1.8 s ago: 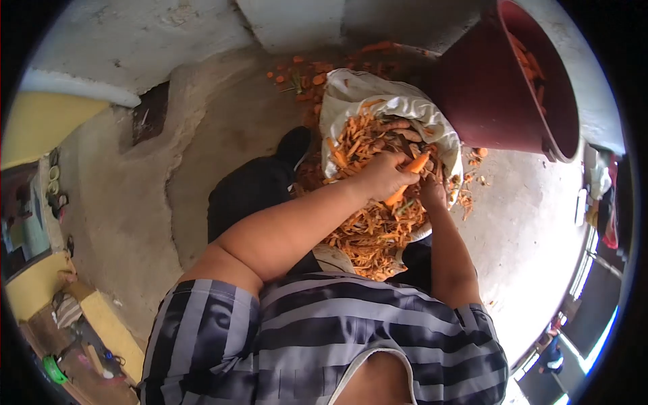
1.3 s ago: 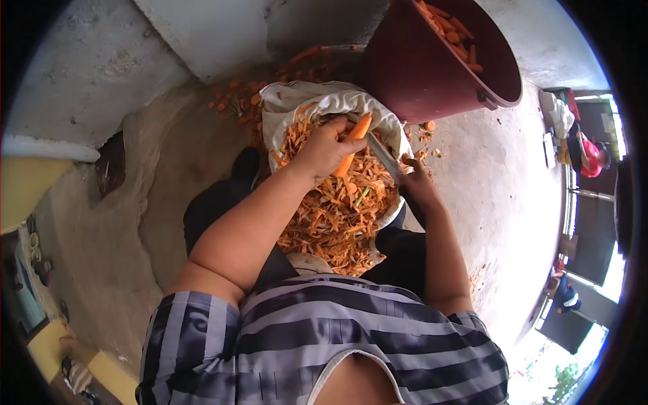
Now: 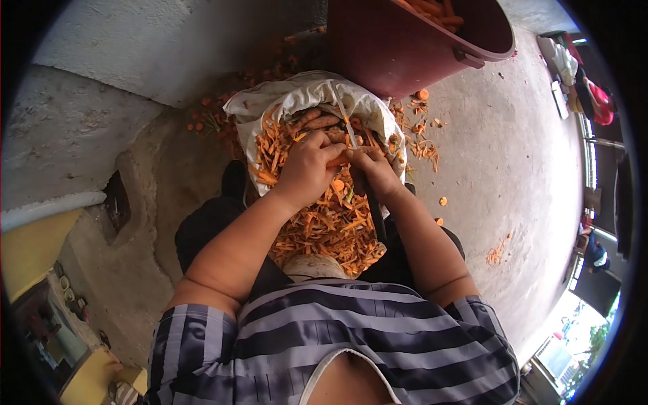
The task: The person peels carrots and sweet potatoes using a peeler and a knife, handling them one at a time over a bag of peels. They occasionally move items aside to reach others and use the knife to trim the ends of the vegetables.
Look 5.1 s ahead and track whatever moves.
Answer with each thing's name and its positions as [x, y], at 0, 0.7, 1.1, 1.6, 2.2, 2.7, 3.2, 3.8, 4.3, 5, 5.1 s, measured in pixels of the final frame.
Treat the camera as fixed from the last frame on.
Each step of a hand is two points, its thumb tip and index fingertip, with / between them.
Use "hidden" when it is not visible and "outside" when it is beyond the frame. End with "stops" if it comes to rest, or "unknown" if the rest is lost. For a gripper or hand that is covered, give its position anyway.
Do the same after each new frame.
peeled carrot: [335, 160] [325, 161] [324, 166] [346, 147] [344, 149] [347, 145] [326, 155] hidden hidden hidden hidden
black-handled knife: [356, 152] [344, 151] [342, 158] [367, 147] [359, 138] [366, 134] [366, 168] [395, 161] [366, 134] [369, 122] [369, 122]
brown Y-shaped peeler: hidden hidden hidden hidden hidden hidden hidden [333, 149] [333, 149] [368, 136] [374, 142]
thick tapered carrot: hidden hidden hidden hidden hidden hidden hidden [352, 171] [330, 160] [309, 156] [303, 172]
left hand: [339, 165]/[343, 147] [323, 136]/[338, 138] [323, 135]/[336, 137] [357, 149]/[351, 141] [352, 161]/[341, 143] [349, 157]/[346, 131] [331, 165]/[324, 148] [418, 83]/[403, 79] [308, 169]/[310, 157] [282, 112]/[296, 118] [293, 137]/[313, 147]
right hand: [349, 152]/[349, 168] [324, 190]/[357, 148] [322, 185]/[354, 165] [363, 146]/[355, 154] [346, 156]/[364, 148] [348, 151]/[364, 143] [367, 147]/[358, 175] [380, 170]/[395, 169] [354, 154]/[358, 142] [392, 132]/[385, 130] [420, 138]/[407, 136]

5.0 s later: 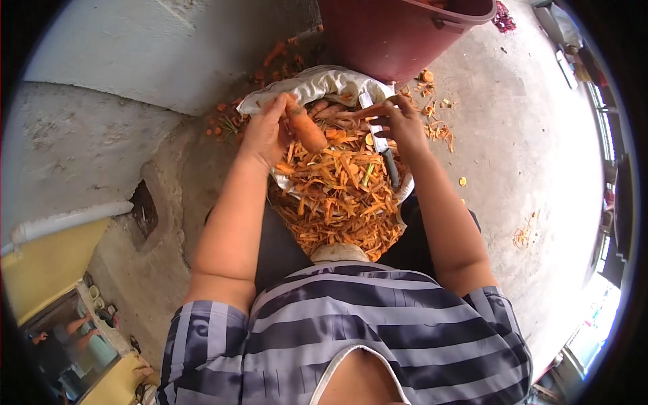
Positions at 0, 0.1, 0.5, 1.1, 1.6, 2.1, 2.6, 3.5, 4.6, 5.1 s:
brown Y-shaped peeler: [367, 112] [372, 115] [364, 123] [363, 131] [364, 135] [384, 116] [402, 105] [358, 140] [368, 134] [366, 136]
thick tapered carrot: [305, 127] [305, 145] [336, 149] [339, 140] [344, 153] [351, 151] [356, 151] [346, 155] stops
left hand: [281, 96]/[294, 100] [296, 118]/[314, 125] [332, 126]/[347, 131] [336, 126]/[351, 127] [346, 133]/[356, 139] [347, 135]/[361, 142] [351, 137]/[365, 142] [342, 132]/[356, 139] [347, 137]/[360, 143] [346, 137]/[360, 143]
right hand: [386, 103]/[381, 103] [412, 104]/[400, 104] [380, 106]/[380, 93] [363, 101]/[366, 101] [363, 105]/[368, 106] [390, 90]/[393, 91] [414, 82]/[417, 84] [355, 112]/[359, 111] [367, 103]/[371, 105] [365, 103]/[368, 109]

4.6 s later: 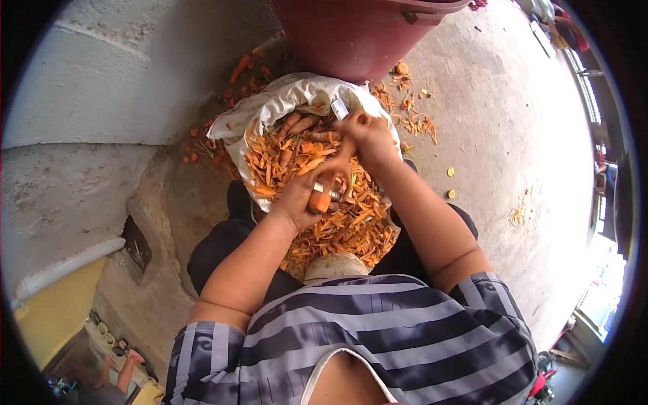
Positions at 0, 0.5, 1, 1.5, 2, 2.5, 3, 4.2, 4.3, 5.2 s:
black-handled knife: [340, 109] [340, 109] [340, 109] [340, 109] [340, 109] [340, 109] [340, 109] [340, 109] [340, 109] [354, 138]
brown Y-shaped peeler: [343, 155] [342, 158] [337, 163] [335, 165] [335, 163] [335, 169] [338, 170] [371, 120] [352, 143] [316, 134]
thick tapered carrot: [323, 190] [323, 191] [322, 188] [321, 183] [321, 184] [323, 187] [325, 186] [328, 188] [320, 187] [285, 179]
left hand: [320, 164]/[336, 167] [320, 163]/[336, 166] [318, 164]/[334, 166] [314, 158]/[331, 159] [315, 158]/[334, 159] [320, 163]/[336, 166] [323, 163]/[340, 165] [325, 168]/[340, 169] [317, 162]/[333, 162] [284, 161]/[294, 160]
right hand: [338, 124]/[342, 123] [335, 124]/[340, 129] [327, 131]/[334, 131] [326, 132]/[331, 133] [326, 134]/[330, 134] [328, 140]/[332, 137] [326, 140]/[334, 139] [378, 91]/[380, 97] [354, 107]/[357, 110] [359, 154]/[373, 141]

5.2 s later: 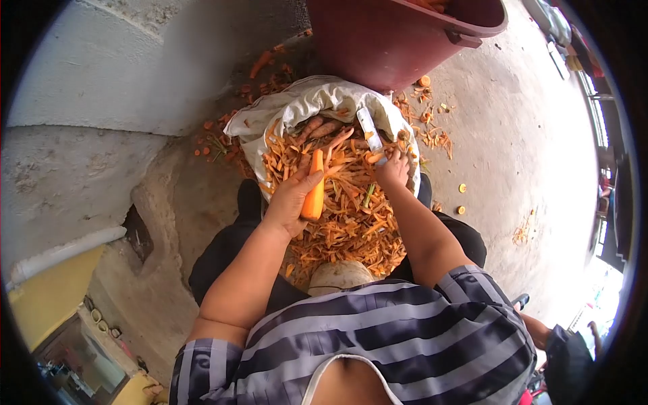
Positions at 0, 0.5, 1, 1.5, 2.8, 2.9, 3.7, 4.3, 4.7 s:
black-handled knife: [377, 148] [381, 150] [385, 169] [373, 166] [349, 169] [356, 162] [363, 156] [368, 173] [354, 179]
thick tapered carrot: [314, 187] [329, 189] [346, 180] [356, 175] [335, 187] [343, 173] [353, 172] hidden hidden
left hand: [315, 169]/[324, 169] [335, 181]/[340, 172] [353, 192]/[353, 167] [362, 188]/[365, 168] [331, 156]/[340, 155] [335, 152]/[343, 154] [362, 183]/[347, 168] unknown
right hand: [381, 165]/[395, 153] [387, 170]/[390, 162] [380, 171]/[380, 169] [367, 159]/[366, 178] [341, 190]/[362, 177] [351, 175]/[362, 174] [360, 173]/[370, 174] [364, 195]/[383, 190] [360, 187]/[363, 172]

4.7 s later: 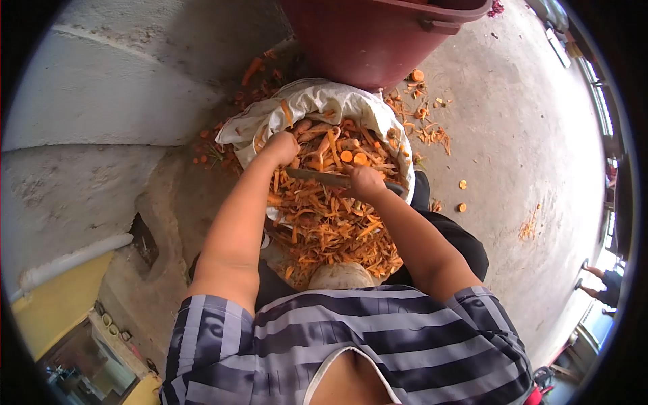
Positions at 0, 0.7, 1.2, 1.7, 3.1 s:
brown Y-shaped peeler: [326, 145] [316, 137] [350, 169] [330, 196] [381, 144]
unpeeled carrot: [299, 130] [294, 132] [274, 182] [316, 197] [329, 210]
left hand: [298, 148]/[293, 148] [289, 138]/[284, 130] [260, 162]/[287, 164] [309, 173]/[325, 176] [326, 186]/[346, 187]
right hand: [347, 190]/[350, 174] [322, 141]/[328, 125] [382, 135]/[372, 134] [335, 146]/[340, 147] [410, 103]/[407, 110]

